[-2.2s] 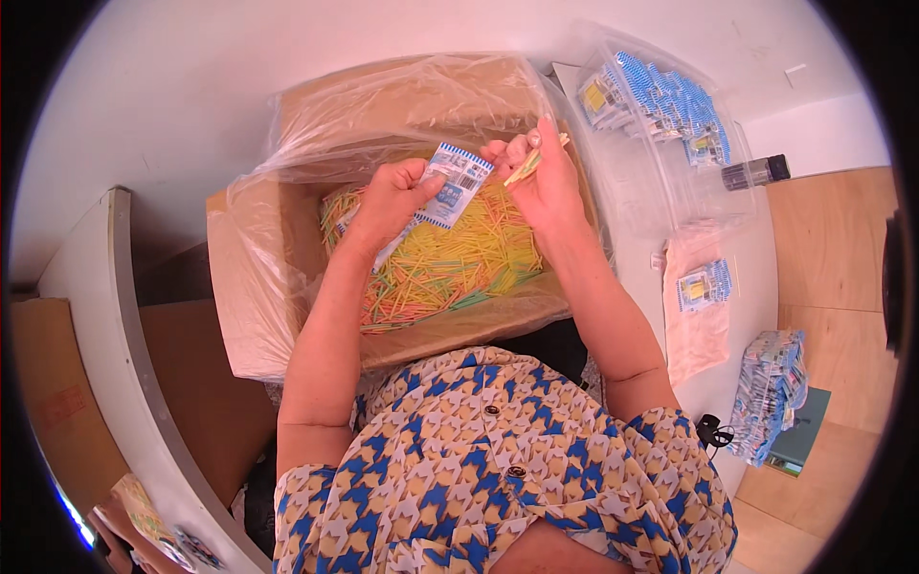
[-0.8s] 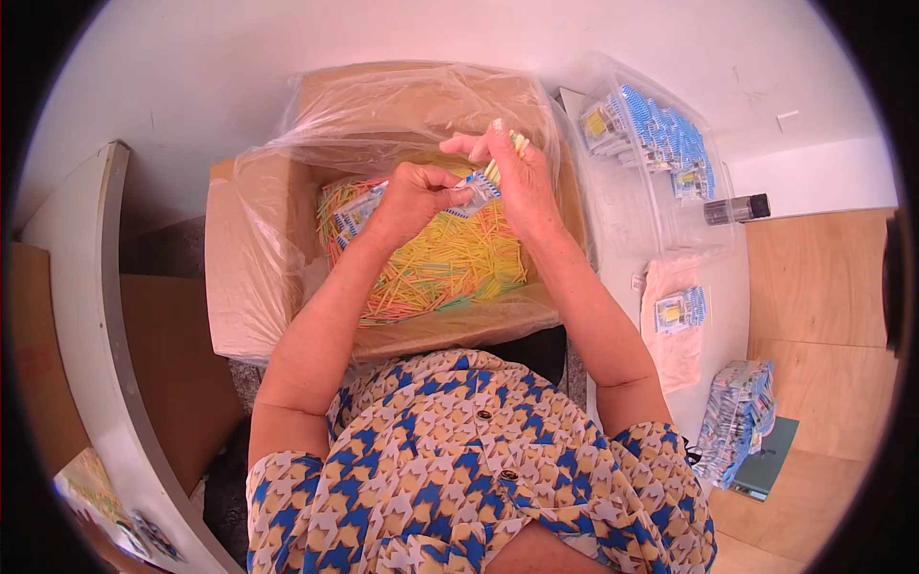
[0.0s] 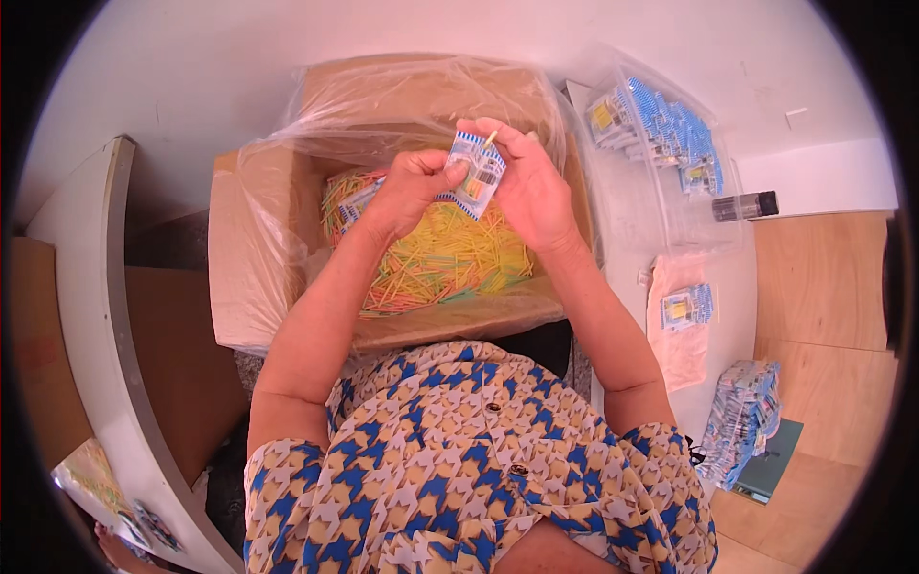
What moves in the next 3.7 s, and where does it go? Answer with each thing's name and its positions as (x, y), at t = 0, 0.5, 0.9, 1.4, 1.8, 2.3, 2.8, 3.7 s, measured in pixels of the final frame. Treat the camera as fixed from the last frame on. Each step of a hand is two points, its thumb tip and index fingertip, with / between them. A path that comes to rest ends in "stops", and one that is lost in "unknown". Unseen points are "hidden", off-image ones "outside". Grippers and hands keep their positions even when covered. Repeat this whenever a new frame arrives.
blue-striped plastic packet: (472, 175) (468, 172) (479, 174) (479, 189) (466, 194) (691, 291) (692, 300) (692, 300)
blue-striped plastic packet: hidden hidden hidden hidden hidden hidden (364, 196) (439, 165)
left hand: (465, 167)/(477, 169) (461, 168)/(475, 165) (468, 171)/(476, 176) (470, 177)/(482, 181) (451, 186)/(461, 188) (389, 172)/(385, 163) (357, 215)/(345, 178) (428, 170)/(421, 169)
right hand: (522, 142)/(482, 123) (500, 162)/(494, 135) (512, 130)/(494, 114) (495, 152)/(478, 135) (473, 197)/(474, 166) (704, 289)/(712, 283) (701, 259)/(713, 248) (464, 276)/(464, 261)

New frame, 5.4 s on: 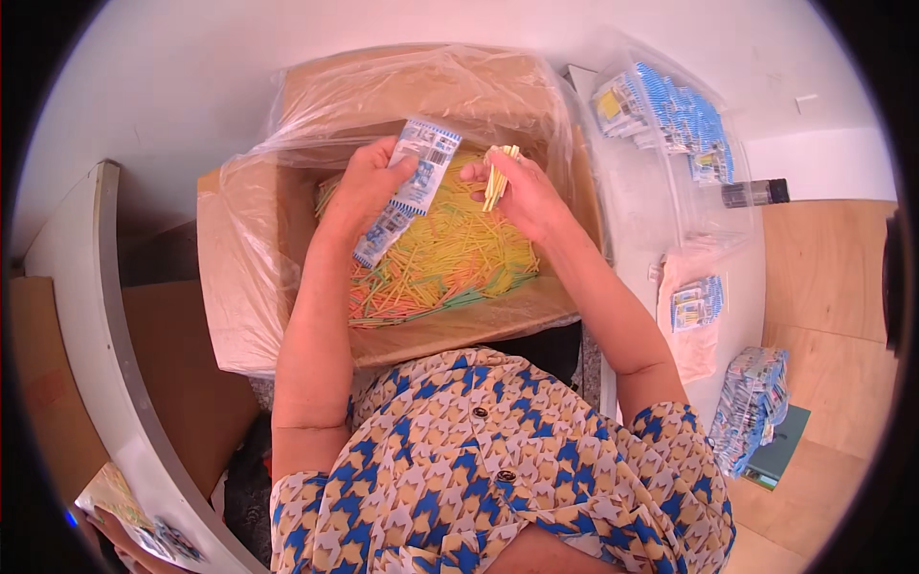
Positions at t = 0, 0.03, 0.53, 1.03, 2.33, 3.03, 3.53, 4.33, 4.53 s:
blue-striped plastic packet: (421, 165) (422, 164) (478, 226) (492, 234) (488, 231) (481, 225) (477, 235) (476, 195) (480, 192)
bunch of yellow sticks: (500, 178) (504, 177) (491, 175) (499, 183) (499, 185) (540, 186) (539, 213) (516, 262) (559, 218)
left hand: (421, 159)/(435, 157) (423, 158)/(436, 157) (483, 224)/(492, 221) (483, 227)/(493, 220) (481, 226)/(489, 222) (478, 217)/(486, 214) (478, 224)/(483, 230) (471, 185)/(481, 189) (466, 194)/(472, 194)
right hand: (487, 155)/(472, 165) (495, 152)/(477, 161) (480, 170)/(474, 152) (472, 186)/(490, 180) (484, 179)/(503, 181) (530, 175)/(533, 184) (520, 203)/(527, 210) (507, 263)/(519, 262) (544, 194)/(553, 213)

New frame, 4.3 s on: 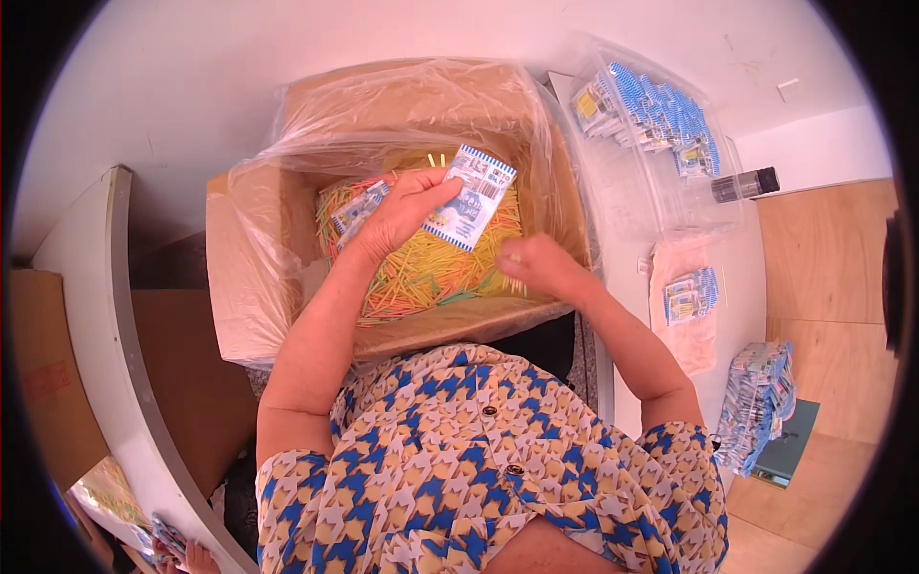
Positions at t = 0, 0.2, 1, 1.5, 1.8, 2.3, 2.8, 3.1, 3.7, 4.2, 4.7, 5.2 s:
blue-striped plastic packet: (468, 197) (472, 193) (479, 230) (491, 230) (480, 200) (485, 214) (487, 211) (490, 213) (494, 226) (494, 229) (491, 204) (481, 204)
bunch of yellow sticks: (510, 264) (549, 213) (502, 191) (499, 189) (528, 245) (534, 203) (506, 189) (492, 211) (494, 229) (493, 232) (490, 207) (482, 207)
left hand: (463, 186)/(473, 191) (459, 195)/(464, 195) (469, 225)/(479, 226) (474, 226)/(481, 225) (465, 201)/(473, 198) (473, 216)/(481, 207) (475, 216)/(481, 211) (474, 212)/(481, 211) (475, 222)/(480, 219) (478, 221)/(483, 220) (467, 203)/(473, 197) (466, 200)/(476, 192)
right hand: (501, 265)/(513, 264) (534, 190)/(543, 209) (467, 189)/(483, 188) (470, 189)/(492, 189) (518, 233)/(530, 233) (514, 169)/(527, 185) (490, 176)/(509, 180) (516, 142)/(508, 160) (472, 191)/(470, 181) (487, 168)/(484, 169) (522, 167)/(520, 172) (498, 189)/(499, 174)

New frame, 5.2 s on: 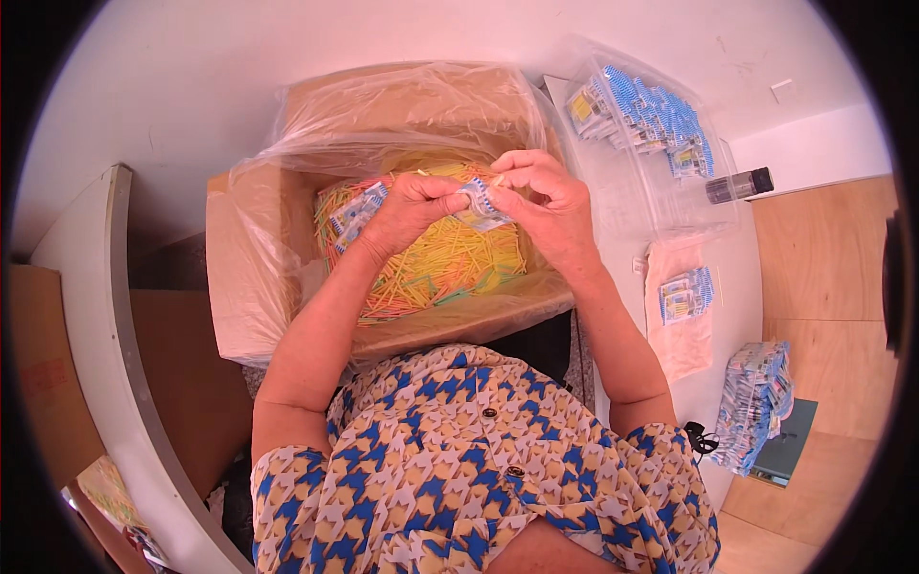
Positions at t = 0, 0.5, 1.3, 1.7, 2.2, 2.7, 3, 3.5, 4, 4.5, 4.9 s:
blue-striped plastic packet: (482, 205) (495, 217) (689, 294) stops
blue-striped plastic packet: hidden hidden hidden hidden hidden hidden hidden hidden (389, 215) (373, 210) (415, 194)
bunch of yellow sticks: hidden hidden hidden hidden hidden hidden (465, 241) (469, 236) (462, 175) (440, 200) (450, 193)
left hand: (466, 202)/(476, 195) (454, 204)/(458, 205) (355, 217)/(348, 206) (386, 211)/(377, 194) (414, 193)/(402, 182) (415, 193)/(400, 183) (412, 190)/(403, 183) (451, 187)/(443, 191) (380, 227)/(358, 201) (347, 212)/(349, 204) (413, 201)/(416, 203)
right hand: (499, 191)/(500, 176) (515, 221)/(515, 202) (706, 265)/(713, 258) (498, 244)/(501, 244) (464, 264)/(461, 258) (457, 265)/(454, 258) (473, 245)/(475, 245) (457, 232)/(460, 242) (452, 155)/(451, 161) (415, 208)/(429, 208) (429, 206)/(431, 201)

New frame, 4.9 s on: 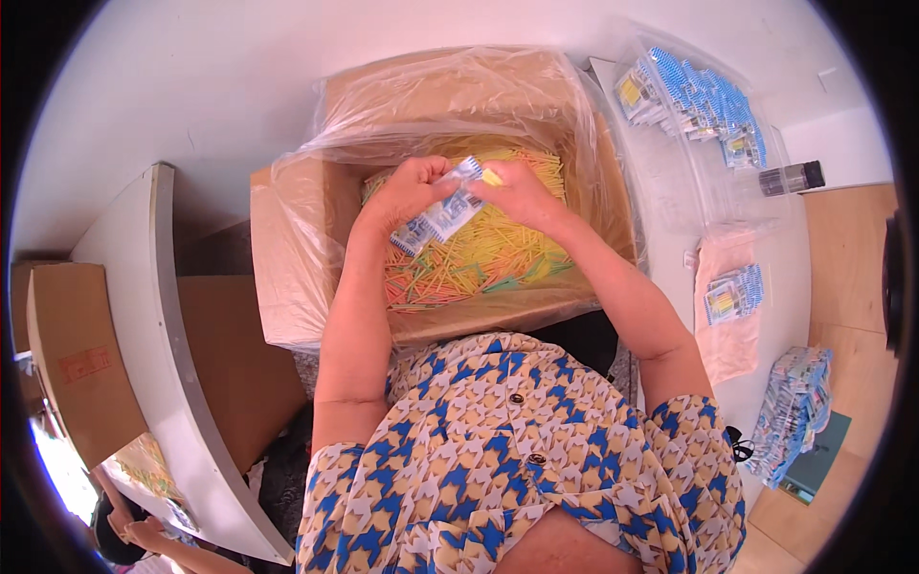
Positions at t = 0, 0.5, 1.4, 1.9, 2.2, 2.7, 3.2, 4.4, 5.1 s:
blue-striped plastic packet: (457, 179) (483, 172) (501, 177) (511, 169) (507, 162) (512, 169) (529, 185) (726, 281) hidden
small stack of filled packets: (734, 296) (734, 296) (734, 296) (734, 296) (734, 296) (734, 296) (734, 296) (716, 287) (789, 275)
bunch of yellow sticks: (491, 178) (552, 149) (558, 146) (537, 145) (531, 140) (523, 154) hidden hidden hidden
left hand: (455, 187)/(459, 188) (476, 173)/(479, 178) (488, 180)/(487, 177) (491, 174)/(492, 171) (490, 165)/(492, 161) (496, 166)/(503, 167) (488, 183)/(496, 180) (461, 169)/(458, 166) (438, 200)/(437, 191)
right hand: (470, 192)/(474, 186) (530, 148)/(537, 173) (542, 113)/(543, 135) (512, 119)/(522, 144) (501, 124)/(520, 138) (519, 118)/(519, 121) (544, 194)/(546, 167) (744, 277)/(749, 274) (780, 277)/(790, 258)

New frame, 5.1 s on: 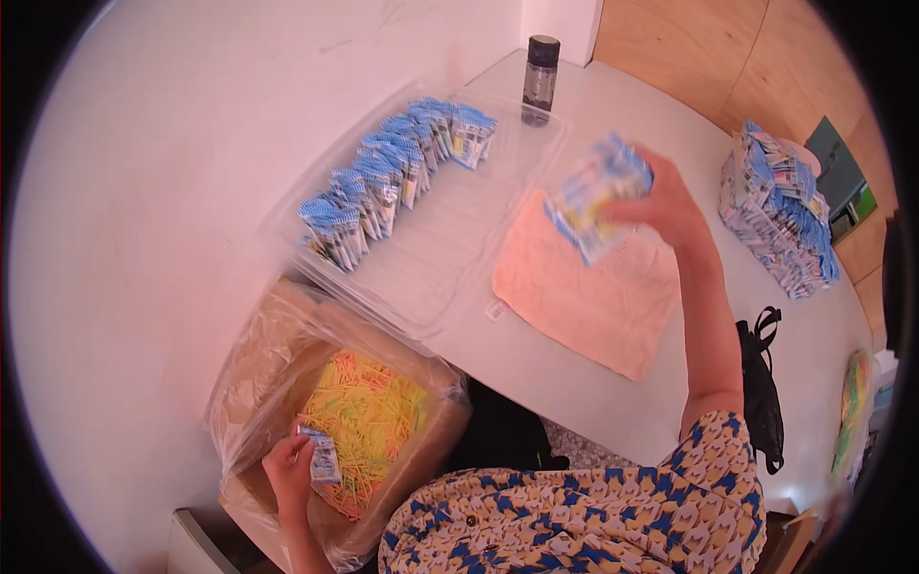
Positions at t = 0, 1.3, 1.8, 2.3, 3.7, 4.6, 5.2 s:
blue-striped plastic packet: (320, 453) (320, 453) (320, 453) (325, 439) (291, 414) stops
small stack of filled packets: (599, 197) (469, 161) (450, 167) stops
bunch of yellow sticks: hidden hidden hidden hidden hidden (362, 363) (338, 377)
left hand: (313, 445)/(308, 439) (326, 464)/(324, 460) (319, 459)/(318, 456) (337, 458)/(308, 447) (286, 421)/(286, 418) (288, 423)/(286, 416) (290, 421)/(293, 411)
right hand: (593, 212)/(590, 173) (466, 160)/(466, 122) (474, 111)/(467, 75) (385, 394)/(359, 399) (378, 379)/(377, 371) (365, 367)/(363, 362) (314, 369)/(324, 376)

